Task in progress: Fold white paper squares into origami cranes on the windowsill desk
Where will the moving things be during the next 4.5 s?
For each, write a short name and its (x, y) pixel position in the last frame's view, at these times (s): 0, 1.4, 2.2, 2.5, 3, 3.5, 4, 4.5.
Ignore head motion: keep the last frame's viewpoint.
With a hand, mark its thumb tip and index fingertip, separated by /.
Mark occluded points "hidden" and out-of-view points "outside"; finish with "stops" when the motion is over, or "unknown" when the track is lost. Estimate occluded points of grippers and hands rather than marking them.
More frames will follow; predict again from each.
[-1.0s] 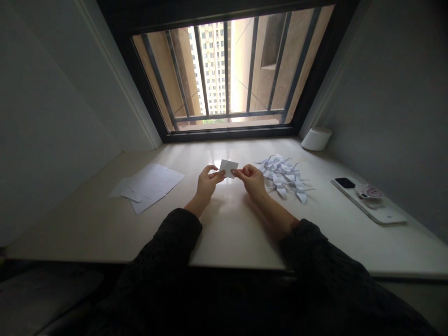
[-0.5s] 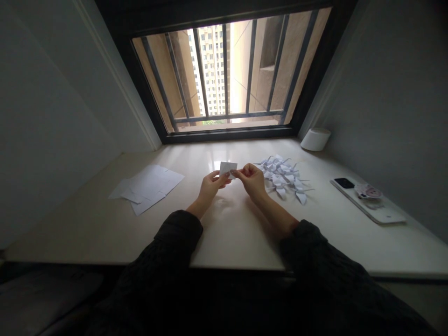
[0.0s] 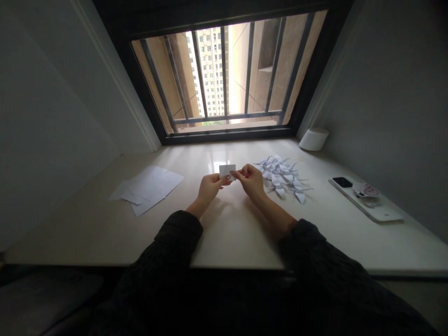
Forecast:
folded white paper square: (227, 172) (228, 170) (230, 167) (230, 166) (228, 164) stops
left hand: (231, 176)/(231, 178) (226, 174)/(227, 179) (226, 176)/(223, 166) (225, 173)/(223, 166) (223, 172)/(222, 167) (222, 171)/(221, 167) (223, 171)/(222, 167) (222, 170)/(219, 164)
right hand: (232, 171)/(244, 176) (233, 170)/(230, 175) (230, 174)/(229, 170) (230, 174)/(230, 168) stops

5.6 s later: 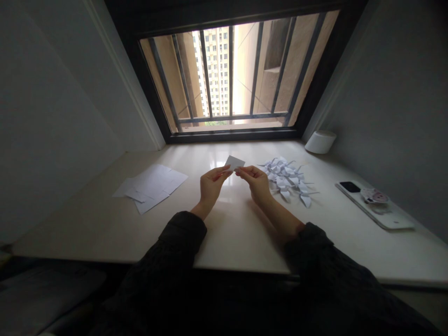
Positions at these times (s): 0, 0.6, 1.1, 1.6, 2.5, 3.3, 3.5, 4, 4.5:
left hand: (231, 173)/(228, 166) (231, 172)/(228, 165) (227, 169)/(221, 157) (232, 174)/(227, 164) (234, 174)/(234, 176) (233, 173)/(233, 176) (233, 172)/(233, 176) (232, 172)/(232, 177) (238, 176)/(236, 182)
right hand: (237, 172)/(239, 171) (236, 171)/(238, 170) (237, 172)/(239, 171) (237, 172)/(239, 170) (239, 172)/(250, 171) (238, 173)/(240, 167) (238, 173)/(239, 165) (238, 170)/(237, 168) (240, 170)/(240, 170)

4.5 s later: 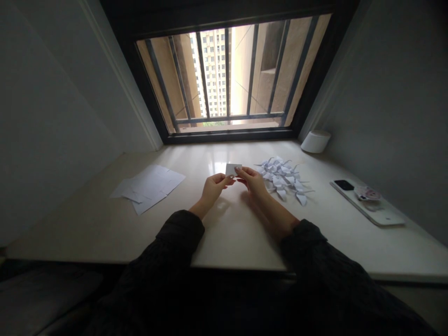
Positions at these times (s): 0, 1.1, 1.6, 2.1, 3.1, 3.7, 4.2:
folded white paper square: (233, 171) (231, 178) (234, 174) (226, 168) stops
left hand: (234, 176)/(233, 181) (229, 174)/(229, 176) (238, 187)/(230, 162) (226, 172)/(224, 163) (225, 170)/(223, 169) (223, 169)/(220, 170) (224, 170)/(219, 171)
right hand: (237, 169)/(236, 170) (231, 175)/(229, 164) (234, 171)/(235, 169) (232, 174)/(231, 166) (232, 173)/(233, 169) stops

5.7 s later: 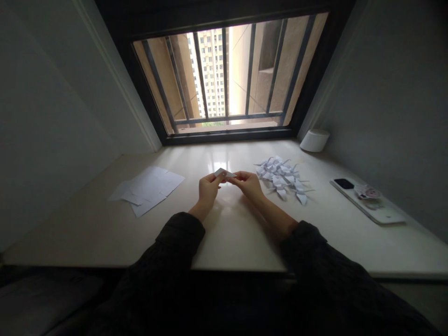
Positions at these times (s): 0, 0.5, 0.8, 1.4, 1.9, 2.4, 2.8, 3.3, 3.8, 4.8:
left hand: (225, 172)/(226, 174) (224, 172)/(224, 177) (224, 171)/(224, 177) (224, 171)/(224, 177) (224, 171)/(224, 176) (221, 169)/(224, 173) (222, 169)/(226, 172) (224, 170)/(227, 173) (218, 168)/(221, 173) (228, 175)/(224, 162)

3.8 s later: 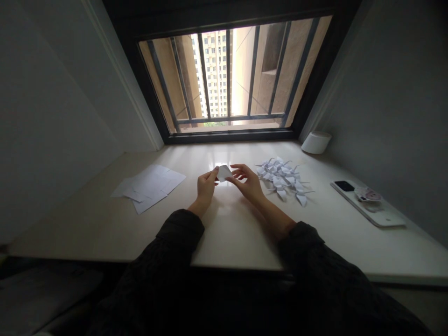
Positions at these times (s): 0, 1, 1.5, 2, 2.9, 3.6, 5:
folded white paper square: (223, 173) (224, 169) (226, 173) (231, 179) (226, 177) (223, 175) (222, 175)
left hand: (218, 167)/(222, 172) (229, 174)/(225, 162) (230, 177)/(227, 166) (235, 186)/(235, 178) (229, 185)/(229, 176) (228, 180)/(226, 169) (225, 175)/(224, 174)
right hand: (227, 179)/(230, 169) (228, 177)/(230, 177) (234, 174)/(234, 173) (234, 179)/(229, 174) (237, 173)/(241, 176) (236, 173)/(235, 172) (232, 175)/(231, 169)

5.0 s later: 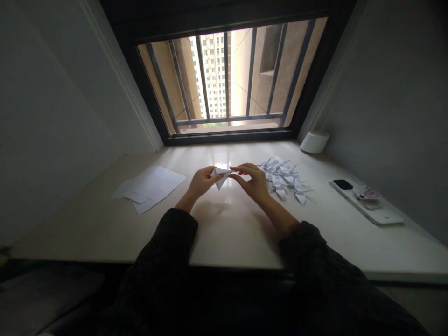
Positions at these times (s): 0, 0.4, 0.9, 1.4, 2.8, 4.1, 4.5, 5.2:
folded white paper square: (221, 175) (221, 178) (223, 176) (222, 172) (228, 175) (230, 173) (229, 174) (228, 176)
left hand: (223, 175)/(223, 174) (225, 177)/(225, 177) (225, 177)/(224, 168) (221, 174)/(221, 162) (228, 179)/(228, 166) (230, 174)/(223, 159) (226, 173)/(223, 162) (226, 172)/(224, 162)

